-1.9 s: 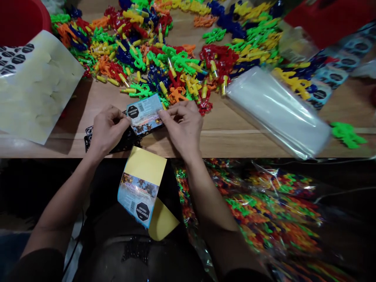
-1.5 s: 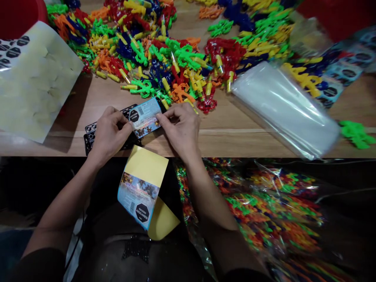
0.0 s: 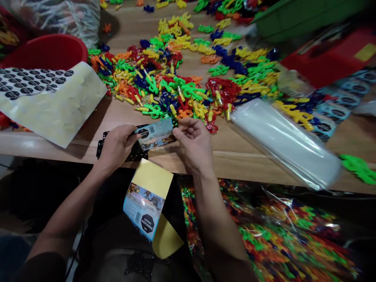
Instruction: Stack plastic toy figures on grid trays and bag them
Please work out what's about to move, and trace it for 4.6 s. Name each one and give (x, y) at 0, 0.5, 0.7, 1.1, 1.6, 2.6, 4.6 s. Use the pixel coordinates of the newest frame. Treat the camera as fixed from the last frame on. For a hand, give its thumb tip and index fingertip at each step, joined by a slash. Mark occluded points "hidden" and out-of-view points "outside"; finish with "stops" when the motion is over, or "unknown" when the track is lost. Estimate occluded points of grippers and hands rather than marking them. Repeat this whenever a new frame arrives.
black plastic grid tray: (152, 138) (155, 139) (152, 137) (131, 111) (104, 108) stops
yellow label backing strip: (150, 204) (150, 204) (150, 204) (150, 204) (153, 202) (157, 199) (152, 206)
blue printed sticker label: (156, 134) (158, 136) (155, 135) (134, 107) (106, 100) stops
blue printed sticker label: hidden hidden hidden hidden (146, 210) (147, 226) hidden
left hand: (138, 135)/(139, 134) (136, 139)/(150, 132) (130, 138)/(142, 131) (113, 115)/(121, 108) (138, 186)/(128, 196) (143, 181)/(145, 191) (142, 174)/(140, 180)
right hand: (172, 129)/(180, 123) (172, 123)/(174, 117) (179, 118)/(173, 113) (183, 115)/(187, 103) (167, 174)/(164, 173) (149, 189)/(143, 189) unknown

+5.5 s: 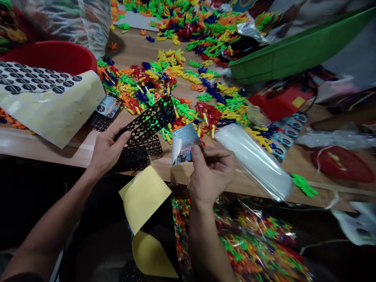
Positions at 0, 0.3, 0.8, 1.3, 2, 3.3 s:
black plastic grid tray: (145, 125) (139, 149) (138, 148) (141, 150) stops
blue printed sticker label: (186, 145) (164, 146) (148, 149) (147, 149) (146, 151) (143, 152)
left hand: (131, 133)/(134, 133) (130, 156)/(129, 152) (136, 153)/(134, 158) (133, 149)/(130, 155) (133, 152)/(132, 157) (136, 161)/(146, 145)
right hand: (195, 145)/(203, 153) (174, 147)/(180, 155) (161, 148)/(165, 156) (161, 150)/(163, 156) (161, 154)/(162, 158) (161, 152)/(163, 147)

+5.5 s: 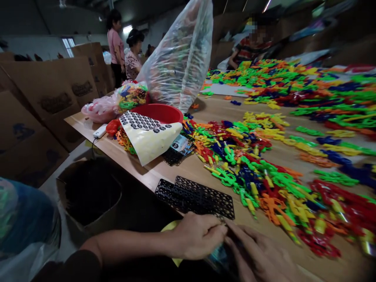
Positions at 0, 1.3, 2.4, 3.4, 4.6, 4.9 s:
yellow label backing strip: (172, 231) (204, 251) (211, 251) stops
left hand: (222, 231)/(212, 238) (200, 229)/(194, 235) (198, 190)/(197, 192) (195, 193)/(193, 193) (207, 207)/(195, 187) (201, 205)/(202, 186)

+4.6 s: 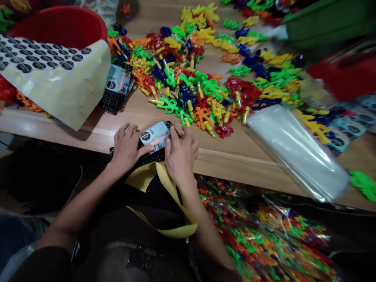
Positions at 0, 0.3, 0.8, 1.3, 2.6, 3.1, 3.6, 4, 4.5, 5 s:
black plastic grid tray: (150, 139) (150, 139) (153, 141) (120, 80) (125, 85) stops
black plastic grid tray: (135, 149) (135, 149) (135, 149) (135, 149) (135, 149) (135, 149) (135, 149) (139, 149) (146, 139) (151, 142)
yellow label backing strip: (163, 188) (163, 188) (163, 188) (163, 188) (183, 180) (194, 187) (155, 193) (171, 206) stops
blue printed sticker label: (154, 136) (152, 137) (157, 138) (120, 81) hidden (117, 80) stops
blue printed sticker label: hidden hidden hidden hidden (163, 199) (158, 197) (289, 239) (169, 149) (149, 141) (153, 141)
left hand: (153, 146)/(141, 132) (149, 147)/(146, 128) (151, 149)/(149, 136) (126, 99)/(120, 79) (170, 192)/(169, 185) (171, 177)/(161, 184) (155, 187)/(149, 191) (137, 159)/(135, 137) (132, 135)/(150, 146) (134, 141)/(156, 153)
right hand: (168, 139)/(169, 128) (160, 128)/(161, 117) (162, 127)/(159, 122) (203, 149)/(200, 139) (177, 188)/(174, 190) (174, 189)/(169, 192) (266, 207)/(288, 212) (181, 150)/(192, 155) (163, 140)/(174, 142) (164, 141)/(176, 143)

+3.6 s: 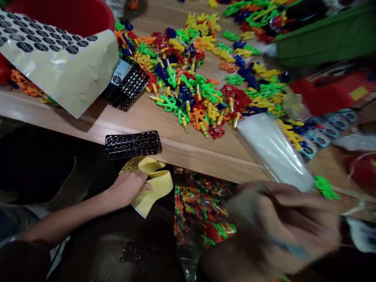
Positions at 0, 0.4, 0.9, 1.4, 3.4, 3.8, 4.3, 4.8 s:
black plastic grid tray: (133, 144) (137, 142) (147, 131) (151, 134) (132, 108) stops
yellow label backing strip: (150, 184) (166, 194) (166, 194) (166, 194) (158, 186) (168, 193) (188, 226) (146, 174)
blue printed sticker label: (264, 223) (166, 144) (148, 135) (151, 135) (132, 101) stops
blue printed sticker label: hidden hidden hidden hidden hidden (168, 180) (188, 198) (157, 164)
left hand: (150, 181)/(143, 184) (135, 151)/(133, 130) (133, 125)/(148, 139) (135, 131)/(154, 146) (127, 105)/(120, 76) (151, 173)/(155, 160) (164, 178)/(159, 177) (155, 151)/(157, 152)
right hand: (249, 194)/(266, 200) (178, 144)/(188, 149) (163, 132)/(172, 136) (163, 134)/(174, 137) (162, 179)/(160, 167) (186, 186)/(184, 192) (201, 184)/(214, 190) (162, 150)/(158, 140)

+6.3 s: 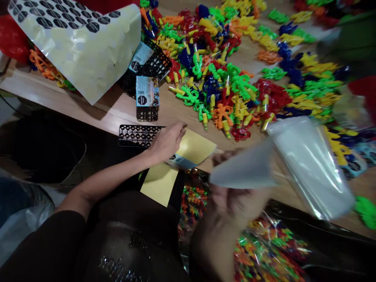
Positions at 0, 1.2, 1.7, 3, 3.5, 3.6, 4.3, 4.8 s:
black plastic grid tray: (143, 136) (162, 132) (160, 135) (173, 143) (137, 70) (132, 87) stops
yellow label backing strip: (176, 162) (159, 184) (159, 184) (159, 184) (159, 184) (159, 184) (163, 166) (167, 151)
blue printed sticker label: hidden (170, 134) (164, 134) (171, 144) (138, 67) (134, 80) stops
left hand: (182, 130)/(187, 130) (151, 129)/(162, 125) (156, 133)/(158, 129) (170, 147)/(174, 142) (147, 96)/(142, 73) (146, 134)/(151, 124) (136, 183)/(146, 165) (153, 167)/(159, 159)

